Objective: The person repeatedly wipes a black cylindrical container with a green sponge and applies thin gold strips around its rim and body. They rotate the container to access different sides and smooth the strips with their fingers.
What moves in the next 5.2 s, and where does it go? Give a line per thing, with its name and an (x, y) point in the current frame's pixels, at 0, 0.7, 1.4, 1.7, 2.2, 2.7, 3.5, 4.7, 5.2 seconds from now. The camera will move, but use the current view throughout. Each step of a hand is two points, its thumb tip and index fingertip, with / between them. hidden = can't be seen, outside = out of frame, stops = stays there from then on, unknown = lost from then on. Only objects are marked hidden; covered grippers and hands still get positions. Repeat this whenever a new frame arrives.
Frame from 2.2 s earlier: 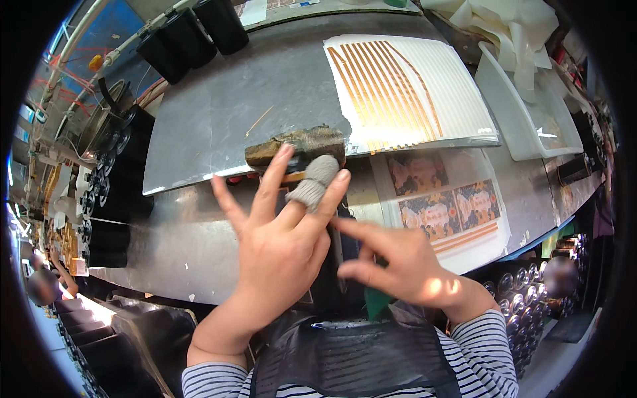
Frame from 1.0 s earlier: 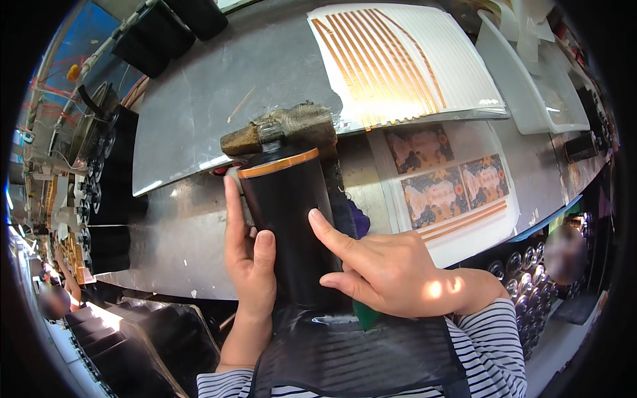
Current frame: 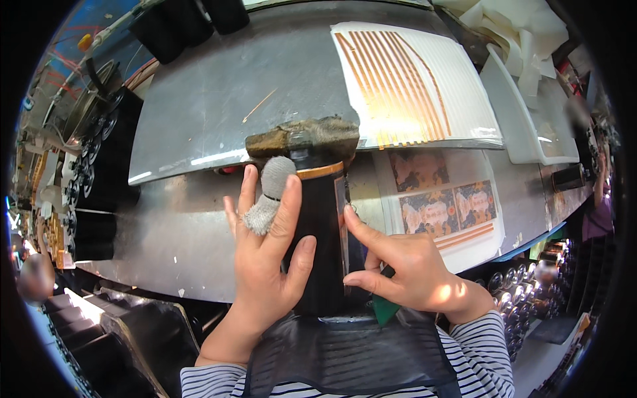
green squeegee: (385, 306) (464, 175) (424, 346) (385, 350) (376, 333) (375, 329) (378, 325) (383, 323) (384, 326)
thin gold strip: hidden hidden (412, 282) (334, 326) (328, 299) (328, 299) (328, 296) (326, 297) (326, 302)
left hand: (306, 237)/(294, 178) (258, 236)/(256, 200) (371, 321)/(375, 313) (316, 329)/(312, 329) (305, 301)/(294, 305) (304, 299)/(292, 300) (299, 308)/(296, 287) (337, 308)/(354, 293) (307, 315)/(307, 302)
right hand: (345, 284)/(348, 209) (448, 154)/(451, 131) (393, 327)/(394, 295) (353, 326)/(358, 316) (350, 298)/(356, 295) (345, 294)/(358, 290) (350, 293)/(364, 289) (357, 279)/(360, 283) (350, 295)/(357, 291)

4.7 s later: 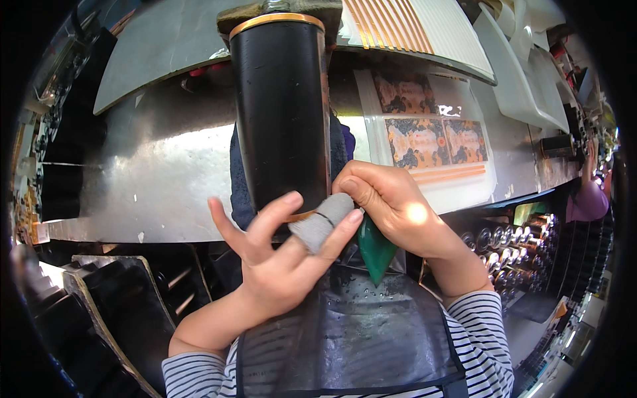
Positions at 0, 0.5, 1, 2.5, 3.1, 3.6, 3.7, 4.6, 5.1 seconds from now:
green squeegee: (376, 251) (378, 254) (384, 252) (381, 254) (391, 255) (376, 258) (381, 254) (390, 258) (379, 262)
thin gold strip: (302, 216) (302, 220) (303, 219) (296, 220) (300, 221) (308, 219) (283, 222) (301, 218) (313, 216)
left hand: (315, 235)/(337, 209) (278, 246)/(277, 222) (301, 213)/(256, 156) (295, 214)/(256, 155) (313, 237)/(334, 222) (286, 251)/(295, 229) (301, 246)/(320, 228) (300, 221)/(311, 186) (282, 252)/(301, 231)
right hand: (341, 187)/(344, 199) (332, 210)/(340, 209) (341, 207)/(345, 205) (334, 209)/(343, 207) (349, 201)/(346, 205) (330, 211)/(338, 211) (338, 202)/(340, 205) (343, 200)/(343, 204) (335, 203)/(333, 210)

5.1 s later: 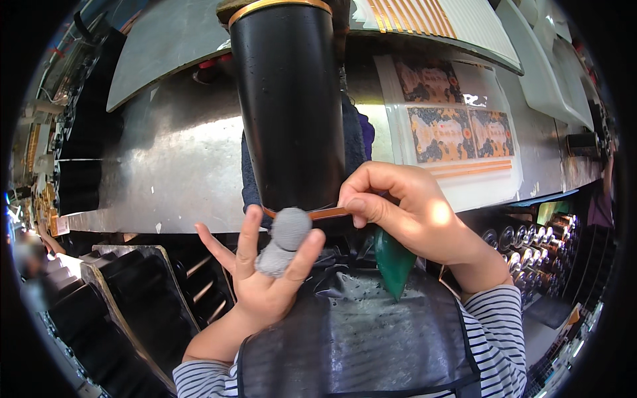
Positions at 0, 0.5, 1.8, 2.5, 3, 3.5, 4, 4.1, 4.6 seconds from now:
green squeegee: (394, 265) (384, 269) (346, 217) (357, 229) (346, 232) (369, 221) (402, 198) (398, 90) (318, 17)
thin gold strip: (326, 213) (305, 219) (289, 215) (292, 216) (295, 217) (307, 219) (316, 211) (303, 205) (302, 201)
left hand: (296, 247)/(314, 227) (279, 223)/(251, 179) (309, 208)/(241, 123) (304, 202)/(235, 119) (321, 209)/(236, 114) (315, 204)/(247, 111) (323, 215)/(237, 117) (262, 216)/(198, 129) (190, 127)/(193, 82)
right hand: (349, 200)/(348, 206) (340, 221)/(348, 214) (350, 216)/(357, 195) (363, 217)/(369, 198) (353, 225)/(359, 204) (362, 208)/(370, 193) (397, 177)/(402, 169) (398, 69)/(382, 63) (264, 11)/(274, 0)

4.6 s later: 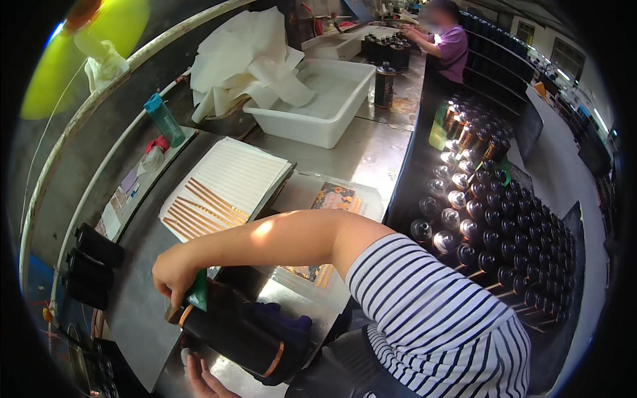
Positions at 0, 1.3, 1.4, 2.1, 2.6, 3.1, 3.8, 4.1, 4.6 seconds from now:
black bottle with gold trim: (231, 338) hidden hidden hidden hidden (395, 98) stops
black bottle: (99, 247) (99, 247) (99, 247) (96, 253) (101, 255) (183, 369) (230, 343) (232, 340) (234, 331)
green squeegee: (197, 292) (345, 141) (341, 160) (345, 262) (369, 236) (362, 201) (363, 171) (358, 161) (324, 261)
gray and gold decal label: (336, 197) (336, 197) (336, 197) (336, 197) (336, 197) (326, 208) (339, 173) (329, 192) (288, 272)
left hand: (204, 371)/(188, 355) (237, 280)/(233, 250) (253, 280)/(255, 243) (80, 229)/(65, 222) (77, 249)/(75, 249) (106, 363)/(104, 354) (159, 316)/(155, 308) (231, 344)/(184, 335) (230, 341)/(194, 322)
right hand: (180, 310)/(177, 299) (310, 112)/(304, 110) (306, 132)/(297, 128) (306, 252)/(291, 243) (335, 208)/(335, 224) (340, 193)/(348, 175) (342, 156)/(347, 154) (332, 140)/(335, 136) (274, 243)/(283, 233)

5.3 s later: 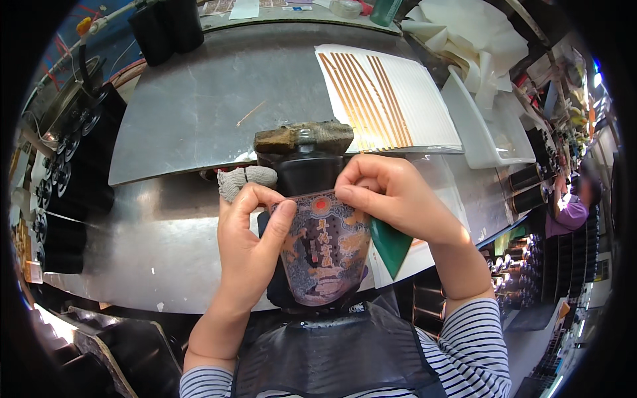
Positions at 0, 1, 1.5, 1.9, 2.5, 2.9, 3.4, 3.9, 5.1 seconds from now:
green squeegee: (391, 244) (382, 300) (377, 304) (362, 268) (365, 268) (377, 278) (368, 271) (368, 265) (415, 183)
gray and gold decal label: (321, 249) (311, 224) (308, 226) (311, 232) (311, 233) (307, 228) (313, 233) (313, 230) (330, 226)
left hand: (295, 211)/(282, 206) (293, 275)/(280, 279) (288, 285)/(280, 277) (303, 235)/(267, 170) (289, 229)/(266, 167) (296, 297)/(260, 187) (316, 244)/(295, 182) (303, 239)/(266, 172) (331, 277)/(278, 203)
right hand: (340, 193)/(343, 196) (353, 259)/(352, 261) (350, 261)/(351, 261) (334, 241)/(350, 171) (336, 243)/(346, 162) (344, 288)/(342, 182) (331, 264)/(343, 175) (333, 258)/(349, 165) (421, 167)/(414, 154)

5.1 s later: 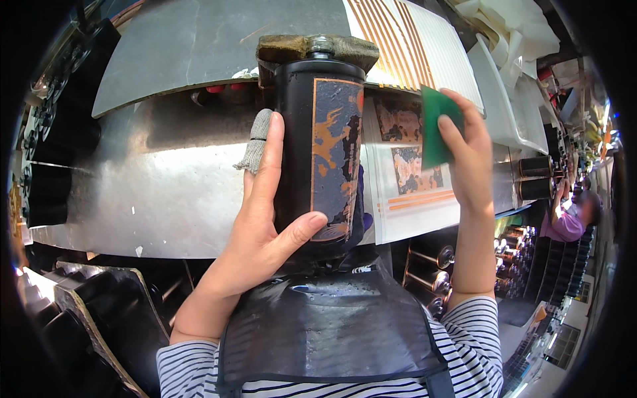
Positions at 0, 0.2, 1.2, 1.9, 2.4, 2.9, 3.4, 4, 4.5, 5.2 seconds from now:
black bottle: (318, 159) (316, 169) (310, 158) (298, 158) (288, 149) (290, 157) (288, 159) (289, 161) (306, 161) (318, 158)
green squeegee: (437, 127) (332, 143) (317, 130) (316, 49) (304, 201) (324, 287) (353, 77) (334, 238) (320, 234) (288, 300)
gray and gold decal label: (335, 159) (331, 179) (320, 167) (304, 158) (293, 140) (294, 158) (286, 161) (290, 165) (309, 158) (340, 160)
left hand: (331, 222)/(275, 126) (333, 230)/(277, 129) (308, 250)/(261, 158) (321, 244)/(252, 153) (315, 240)/(244, 162) (316, 241)/(236, 160) (314, 249)/(232, 147) (297, 238)/(246, 152) (312, 237)/(255, 149) (279, 248)/(238, 170)
right hand: (447, 110)/(438, 96) (346, 139)/(344, 106) (360, 163)/(358, 160) (338, 105)/(340, 92) (347, 214)/(349, 211) (339, 250)/(333, 249) (368, 99)/(380, 85) (365, 230)/(365, 231) (350, 182)/(342, 171) (316, 280)/(308, 278)

